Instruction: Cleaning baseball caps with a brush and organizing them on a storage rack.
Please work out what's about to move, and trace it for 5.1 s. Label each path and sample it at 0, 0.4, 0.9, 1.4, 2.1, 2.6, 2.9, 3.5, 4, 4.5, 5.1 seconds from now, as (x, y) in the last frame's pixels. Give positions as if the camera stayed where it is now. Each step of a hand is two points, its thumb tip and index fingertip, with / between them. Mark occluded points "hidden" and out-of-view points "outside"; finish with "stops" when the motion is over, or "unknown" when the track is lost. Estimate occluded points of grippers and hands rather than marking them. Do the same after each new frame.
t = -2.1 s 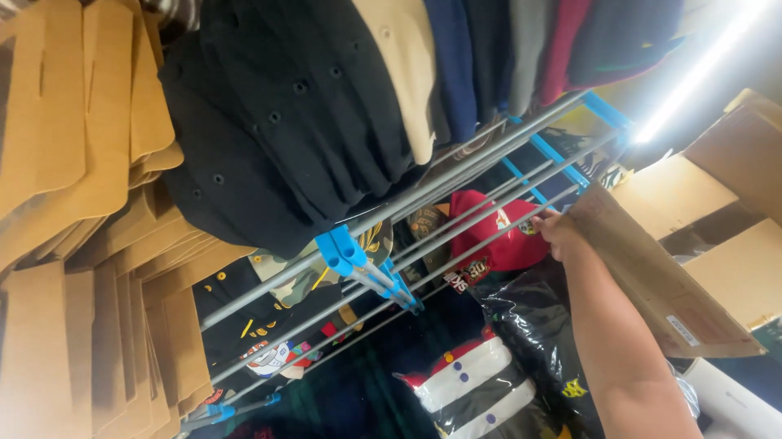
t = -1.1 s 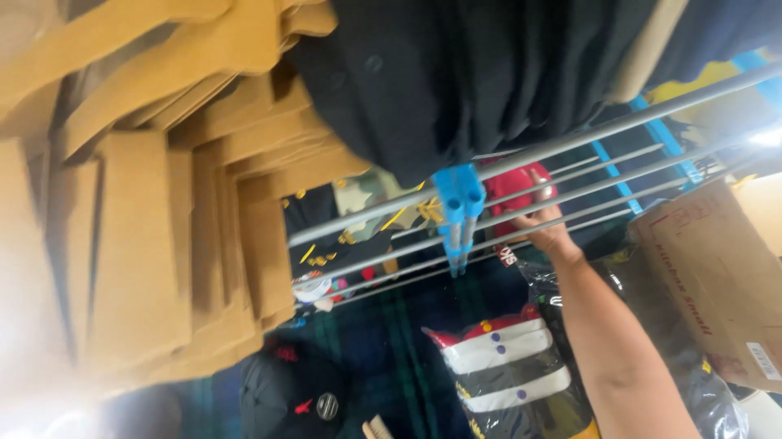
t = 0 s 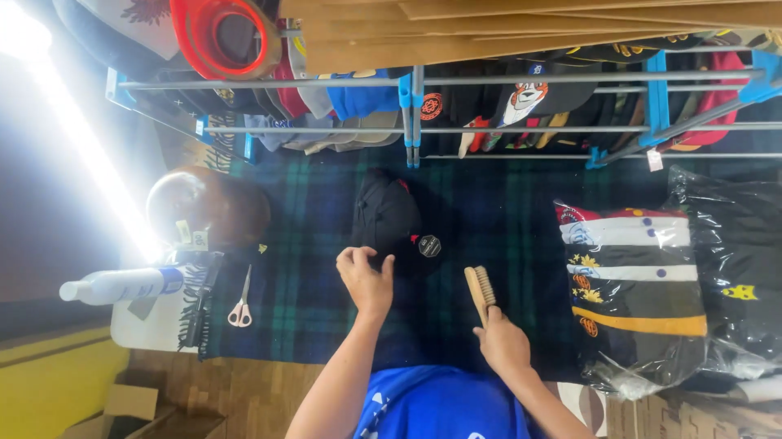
wooden hand brush: (481, 296) (503, 307) (518, 302) (545, 301) (565, 284) (471, 302) (450, 268) (521, 273) (521, 282) (507, 280) (526, 303)
black cap with red logo: (393, 223) (398, 220) (469, 267) (454, 256) (414, 248) (436, 255) (469, 265) (435, 275) (435, 269) (440, 275) (420, 268)
left hand: (391, 259)/(372, 253) (400, 256)/(377, 243) (451, 309)/(435, 276) (419, 274)/(387, 265) (367, 268)/(404, 250) (377, 271)/(438, 258) (414, 278)/(467, 271) (397, 283)/(433, 269) (383, 279)/(427, 262) (395, 282)/(440, 268) (371, 283)/(412, 267)
right hand: (474, 331)/(490, 319) (481, 329)/(490, 319) (494, 305)/(495, 310) (491, 312)/(519, 304) (555, 307)/(562, 299) (489, 317)/(487, 312) (481, 290)/(466, 276) (539, 290)/(536, 272) (537, 301)/(537, 281) (539, 300)/(525, 291) (540, 331)/(535, 319)

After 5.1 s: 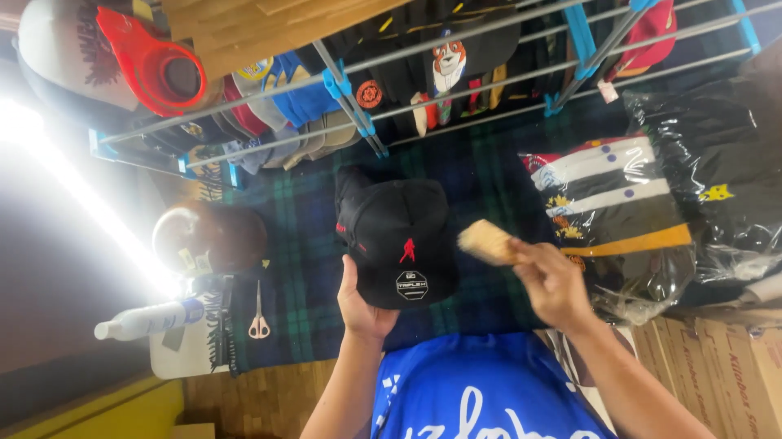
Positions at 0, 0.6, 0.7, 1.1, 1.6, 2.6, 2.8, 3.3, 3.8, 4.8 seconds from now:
wooden hand brush: (495, 246) (495, 236) (463, 254) (480, 246) (440, 250) (416, 263) (403, 295) (427, 251) (427, 251) (455, 297)
black cap with red logo: (400, 241) (394, 231) (404, 236) (416, 238) (397, 258) (393, 259) (387, 267) (364, 264) (366, 260) (431, 225)
left hand: (345, 258)/(380, 236) (339, 249)/(372, 228) (354, 251)/(381, 233) (393, 263)/(391, 233) (399, 242)/(404, 218) (429, 243)/(446, 227) (424, 256)/(444, 242) (394, 239)/(437, 232) (412, 245)/(423, 218) (415, 262)/(409, 262)
right hand: (511, 268)/(504, 258) (512, 261)/(510, 238) (489, 265)/(489, 248) (502, 263)/(500, 241) (475, 283)/(461, 257) (457, 282)/(435, 265) (436, 303)/(423, 280) (453, 282)/(448, 258) (443, 285)/(442, 286) (459, 283)/(464, 261)

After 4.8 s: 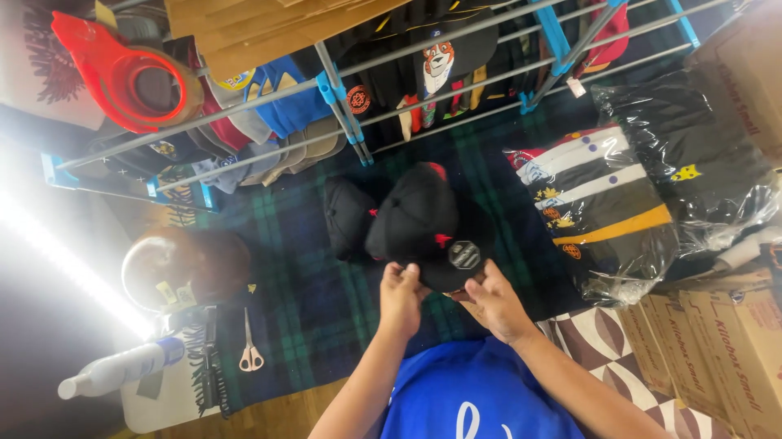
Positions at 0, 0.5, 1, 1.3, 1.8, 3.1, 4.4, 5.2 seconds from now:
wooden hand brush: (457, 296) (457, 296) (445, 288) (443, 290) (453, 235) (494, 212) (458, 207) (451, 223)
black cap with red logo: (428, 226) (462, 195) (460, 182) stops
black cap with red logo: (351, 217) (351, 217) (350, 196) (348, 185) (312, 181) (460, 202) (509, 233) (511, 233)
left hand: (413, 265)/(407, 266) (379, 256)/(376, 265) (378, 237)/(385, 258) (370, 226)/(383, 249) (339, 254)/(337, 240) (340, 244)/(375, 230) (380, 257)/(378, 242) (393, 263)/(380, 245)
right hand: (463, 282)/(465, 259) (474, 238)/(482, 231) (449, 317)/(463, 293) (460, 316)/(466, 304) (472, 255)/(469, 247) (505, 234)/(513, 229) (476, 235)/(489, 244) (475, 245)/(483, 253)

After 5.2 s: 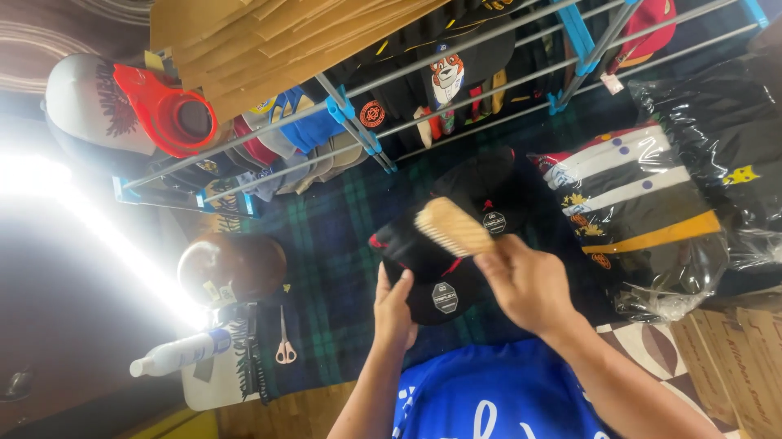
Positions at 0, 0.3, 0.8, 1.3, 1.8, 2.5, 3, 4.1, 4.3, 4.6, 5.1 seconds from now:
wooden hand brush: (459, 232) (479, 213) (476, 218) (471, 239) (433, 246) (409, 281) (416, 323) (478, 307) stops
black cap with red logo: (428, 265) (422, 263) (418, 266) (413, 267) (387, 275) (382, 262) (369, 258) (477, 226) (495, 212) (483, 199) (490, 190)
left hand: (406, 269)/(396, 252) (406, 279)/(402, 263) (400, 283)/(396, 264) (423, 257)/(419, 245) (434, 248)/(441, 263) (423, 236)/(440, 227) (405, 228)/(411, 214) (439, 257)/(441, 253) (462, 248)/(456, 240) (466, 222)/(436, 204) (489, 180)/(454, 157)
right hand: (482, 255)/(493, 262) (499, 221)/(512, 242) (495, 229)/(504, 249) (495, 256)/(468, 279) (454, 266)/(478, 261) (435, 299)/(457, 302) (443, 330)/(452, 329) (493, 269)/(501, 253) (511, 247)/(519, 236) (503, 233)/(514, 238) (559, 204)/(552, 205)

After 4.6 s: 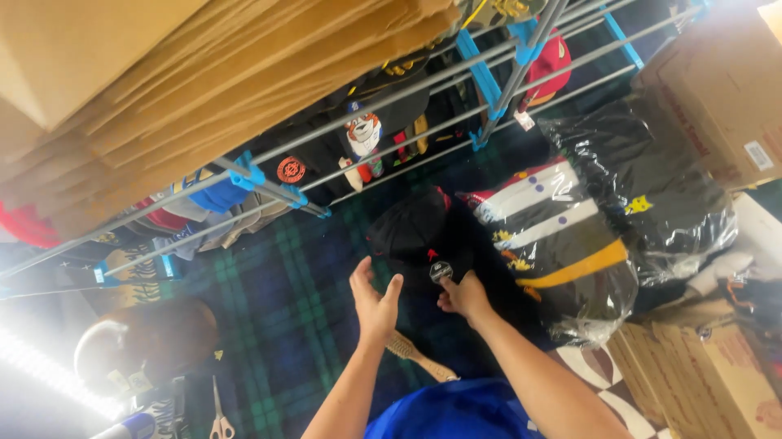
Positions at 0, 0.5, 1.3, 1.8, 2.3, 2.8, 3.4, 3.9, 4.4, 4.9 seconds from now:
black cap with red logo: (412, 230) (412, 230) (412, 230) (412, 230) (412, 230) (412, 230) (412, 230) (425, 225) (475, 183) (536, 175)
black cap with red logo: (422, 240) (425, 236) (409, 231) (409, 231) (409, 231) (409, 231) (423, 246) (422, 255) (462, 223) (526, 207)
nested row of caps with red front cap: (545, 67) (545, 67) (545, 67) (545, 67) (545, 67) (545, 67) (591, 43) (607, 25) (620, 13) (620, 13)
left hand: (401, 276)/(370, 258) (420, 231)/(385, 208) (476, 144)/(450, 124) (493, 100)/(490, 92) (471, 97)/(459, 97) (470, 147)/(464, 135) (412, 217)/(393, 200) (425, 246)/(404, 239) (477, 213)/(458, 203) (554, 172)/(539, 170)
right hand: (442, 278)/(454, 280) (487, 254)/(482, 252) (503, 111)/(498, 119) (490, 122)/(496, 129) (493, 106)/(490, 94) (491, 118)/(487, 111) (487, 116)/(482, 96) (517, 124)/(514, 97) (559, 175)/(545, 153) (574, 136)/(566, 123)

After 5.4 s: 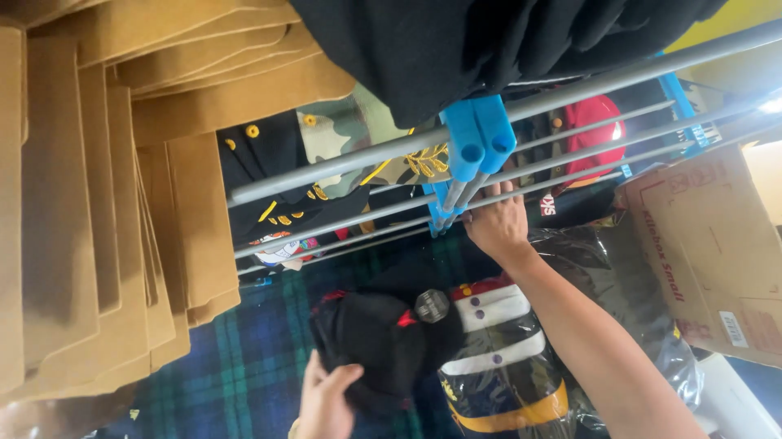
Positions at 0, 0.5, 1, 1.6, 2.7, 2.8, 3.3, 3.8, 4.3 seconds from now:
black cap with red logo: (373, 341) (326, 350) hidden hidden hidden hidden hidden hidden hidden
black cap with red logo: (386, 344) (318, 352) stops
black cap with red logo and sticker: hidden hidden hidden (489, 222) (405, 354) (393, 353) (343, 343) stops
nested row of caps with red front cap: (589, 140) (593, 142) (595, 141) (601, 135) (541, 169) (527, 179) (505, 178) (511, 185) (517, 166)
left hand: (362, 368)/(348, 347) (402, 343)/(396, 323) (481, 170)/(471, 180) (496, 250)/(499, 245) (357, 394)/(351, 366) (343, 392)/(334, 366) (280, 366)/(263, 343) (416, 215)/(421, 208) (437, 206)/(430, 196)
right hand: (468, 212)/(470, 188) (480, 179)/(503, 134) (488, 182)/(505, 140) (501, 171)/(510, 136) (550, 137)/(543, 133) (541, 140)/(540, 138) (516, 152)/(518, 142) (519, 146)/(522, 135) (515, 138)/(522, 132)

